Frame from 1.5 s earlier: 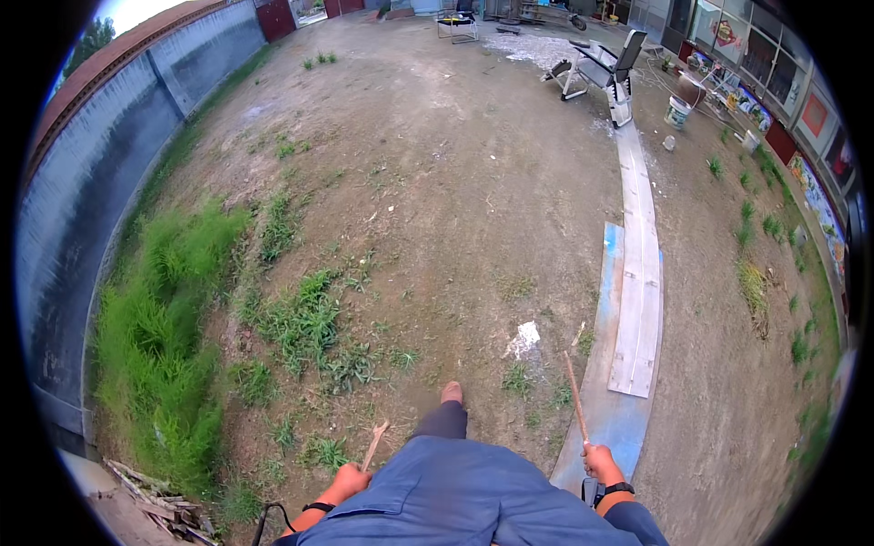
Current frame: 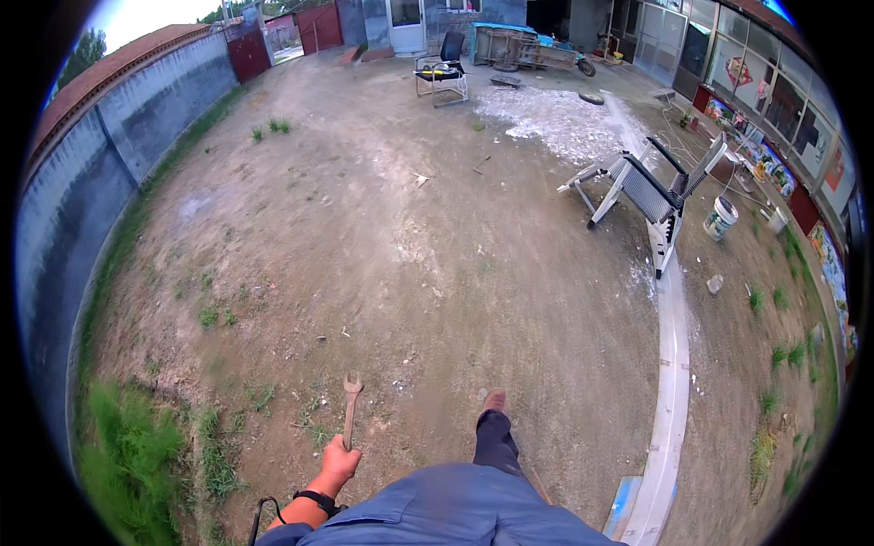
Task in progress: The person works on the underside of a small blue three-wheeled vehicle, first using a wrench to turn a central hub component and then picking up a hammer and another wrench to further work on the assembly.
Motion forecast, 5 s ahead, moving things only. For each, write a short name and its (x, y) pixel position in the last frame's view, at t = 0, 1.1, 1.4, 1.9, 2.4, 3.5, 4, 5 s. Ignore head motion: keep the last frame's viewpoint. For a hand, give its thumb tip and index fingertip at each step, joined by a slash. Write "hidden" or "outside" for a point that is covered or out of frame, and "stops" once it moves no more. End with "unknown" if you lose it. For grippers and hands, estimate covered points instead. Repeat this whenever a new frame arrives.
large rusty open-end wrench: (350, 412) (481, 139) (503, 116) (504, 89) (519, 49) (528, 64) (518, 72) (513, 57)
long rusty pry bar: (538, 485) (508, 150) (507, 112) (520, 92) (524, 46) (555, 67) (554, 61) (535, 42)
left hand: (356, 449)/(347, 449) (475, 145)/(474, 146) (498, 119)/(496, 123) (506, 93)/(506, 97) (527, 52)/(528, 55) (531, 67)/(531, 70) (522, 72)/(521, 74) (518, 57)/(518, 59)
right hand: (559, 506)/(565, 517) (536, 150)/(545, 149) (538, 111)/(545, 109) (547, 75)/(550, 68) (535, 75)/(533, 75) (567, 72)/(567, 74) (565, 65)/(566, 68) (547, 44)/(549, 47)

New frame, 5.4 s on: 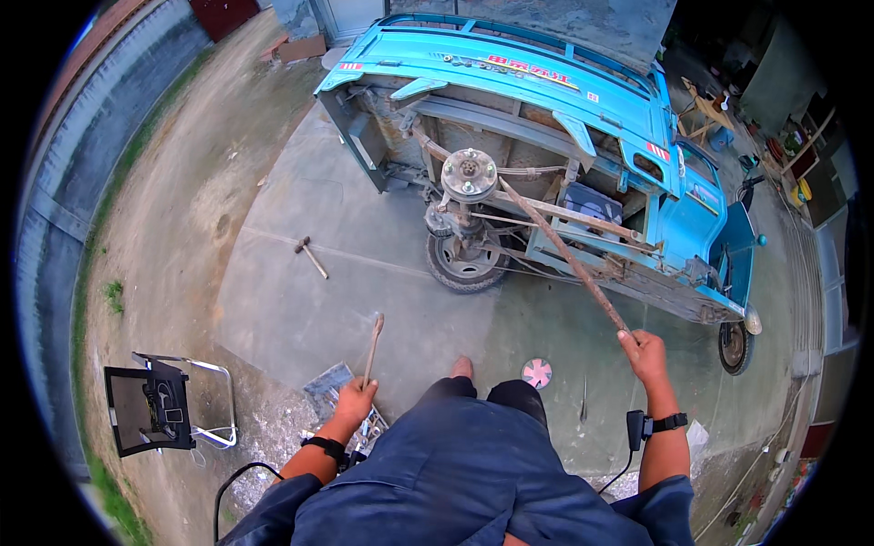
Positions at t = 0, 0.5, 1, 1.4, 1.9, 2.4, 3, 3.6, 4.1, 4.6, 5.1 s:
large rusty open-end wrench: (371, 355) (372, 325) (388, 302) (387, 306) (388, 272) (415, 218) (406, 221) (425, 212) (436, 220) (447, 232) (449, 230)
long rusty pry bar: (569, 259) (558, 210) (536, 212) (540, 228) (538, 216) (538, 217) (534, 219) (534, 217) (536, 214) (533, 206) (528, 202)
left hand: (375, 383)/(368, 390) (388, 349)/(383, 359) (404, 325)/(397, 338) (400, 330)/(393, 341) (400, 296)/(391, 307) (424, 237)/(416, 250) (405, 233)/(390, 239) (415, 227)/(401, 222) (434, 236)/(418, 237) (453, 248)/(438, 260) (457, 245)/(448, 261)
right hand: (620, 336)/(631, 347) (633, 240)/(643, 245) (608, 226)/(618, 230) (603, 251)/(613, 259) (609, 231)/(615, 232) (606, 227)/(612, 227) (608, 230)/(614, 232) (610, 230)/(616, 232) (608, 223)/(614, 225) (603, 209)/(607, 208) (601, 204)/(604, 195)

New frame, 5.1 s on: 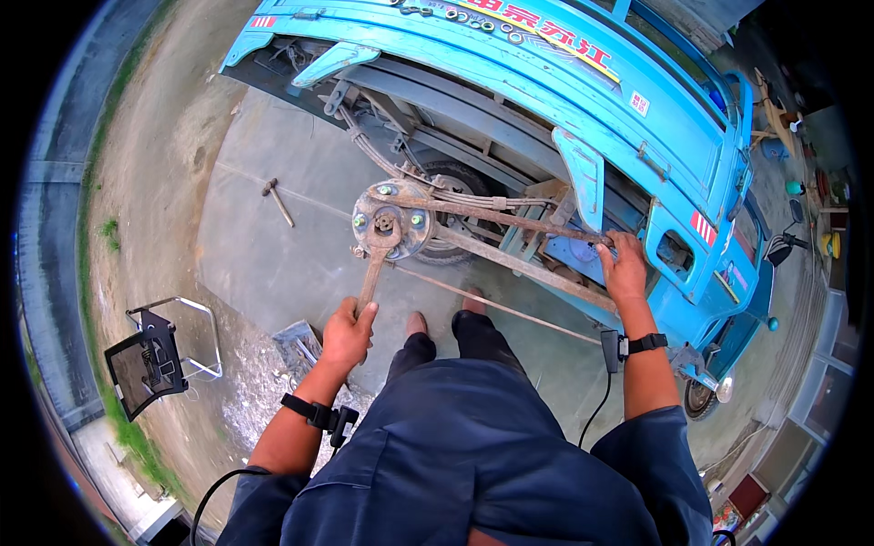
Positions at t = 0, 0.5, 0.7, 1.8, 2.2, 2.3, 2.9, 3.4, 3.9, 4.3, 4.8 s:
long rusty pry bar: (503, 218) (501, 217) (494, 216) (498, 218) (494, 207) (502, 206) (491, 202) (495, 212) (483, 207) stops
right hand: (601, 251)/(611, 238) (604, 248)/(613, 236) (590, 247)/(601, 229) (585, 245)/(597, 230) (595, 241)/(604, 231) (595, 238)/(606, 231) (590, 232)/(602, 231) (607, 267)/(609, 232) (557, 207)/(543, 175) (573, 193)/(553, 181) (570, 193)/(551, 182)

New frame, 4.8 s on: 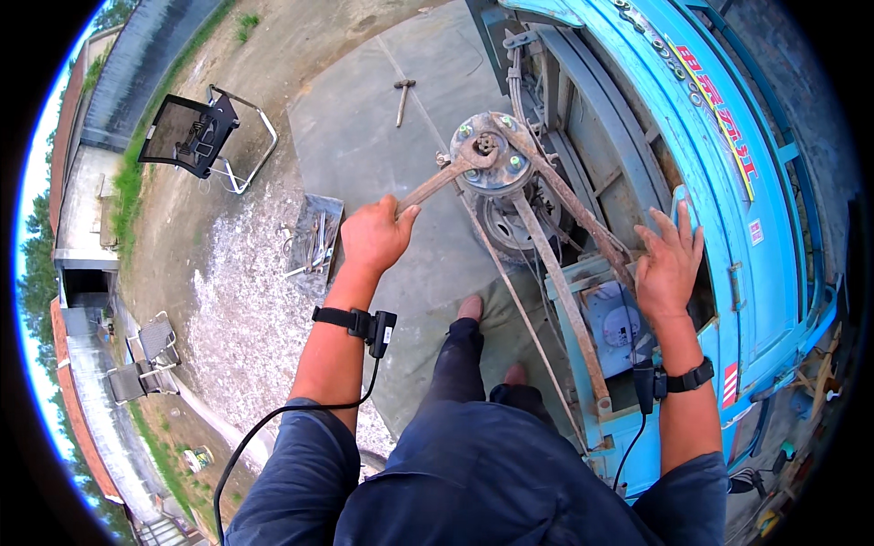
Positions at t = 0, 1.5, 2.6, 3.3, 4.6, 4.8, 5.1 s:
long rusty pry bar: (576, 209) (580, 211) (563, 194) stops
left hand: (415, 210)/(389, 218) (417, 215)/(391, 221) (410, 202)/(384, 201) (404, 208)/(379, 204) (416, 204)/(391, 203) stops
right hand: (652, 256)/(644, 233) (658, 263)/(648, 237) (580, 217)/(582, 197) (580, 214)/(581, 193) (581, 213)/(583, 194) (584, 214)/(588, 196) (570, 212)/(583, 183)

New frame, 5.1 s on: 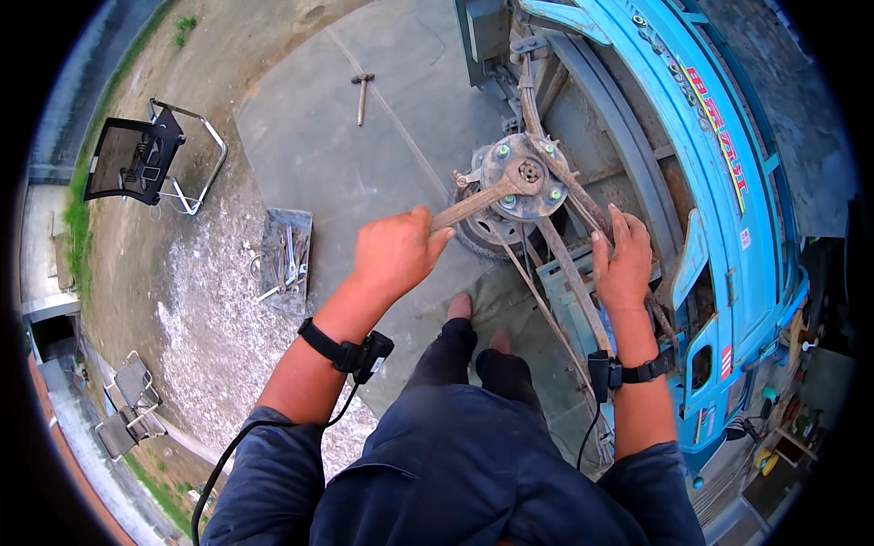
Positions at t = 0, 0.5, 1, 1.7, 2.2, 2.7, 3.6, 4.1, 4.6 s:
large rusty open-end wrench: (467, 207) (473, 200) (489, 229) (526, 297) hidden hidden (528, 374) (484, 229) (481, 226)
long rusty pry bar: (597, 222) (614, 238) stops
wooden-handled ball-peen hammer: (362, 97) (362, 97) (362, 97) (362, 97) (362, 97) (362, 99) (339, 80) (306, 141) (321, 199)
left hand: (447, 234)/(417, 234) (444, 233)/(421, 218) (355, 215)/(348, 201) (329, 149)/(325, 150) (356, 132)/(357, 126) (363, 135)/(365, 127) (326, 108)/(322, 114) (300, 167)/(291, 176) (306, 230)/(301, 244)
right hand: (599, 236)/(612, 208) (459, 210)/(430, 211) (493, 225)/(478, 233) (503, 302)/(508, 308) (542, 498)/(547, 505) (538, 530)/(553, 538) (501, 377)/(506, 383) (457, 227)/(467, 233) (458, 219)/(462, 228)

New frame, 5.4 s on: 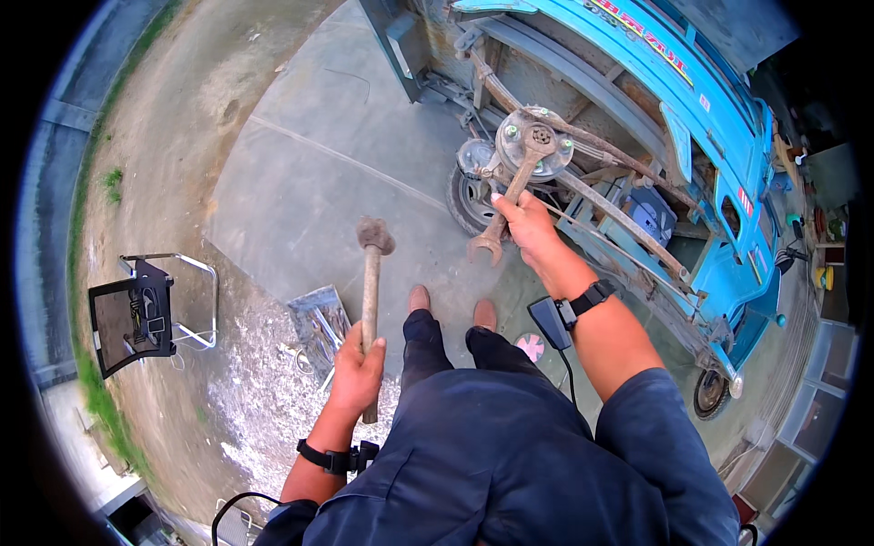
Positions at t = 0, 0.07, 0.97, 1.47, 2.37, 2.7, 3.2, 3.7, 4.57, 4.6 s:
large rusty open-end wrench: (512, 194) (513, 193) (515, 194) (508, 193) (510, 196) (513, 198) (515, 197) (512, 201) (529, 203) (529, 203)
wooden-handled ball-peen hammer: (370, 300) (361, 301) (355, 327) (374, 344) (360, 332) (435, 338) (428, 341) (403, 359) (446, 346) (443, 347)
left hand: (388, 344)/(382, 330) (381, 341)/(374, 329) (376, 366)/(368, 357) (401, 380)/(386, 368) (395, 368)/(381, 357) (446, 387)/(429, 369) (449, 383)/(431, 371) (444, 389)/(429, 380) (466, 386)/(454, 379) (464, 385)/(452, 378)
right hand: (495, 194)/(497, 203) (493, 194)/(496, 203) (494, 199)/(498, 206) (484, 203)/(493, 211) (490, 208)/(498, 215) (493, 209)/(502, 216) (496, 212)/(502, 217) (496, 217)/(503, 223) (517, 216)/(517, 221) (519, 215)/(518, 222)

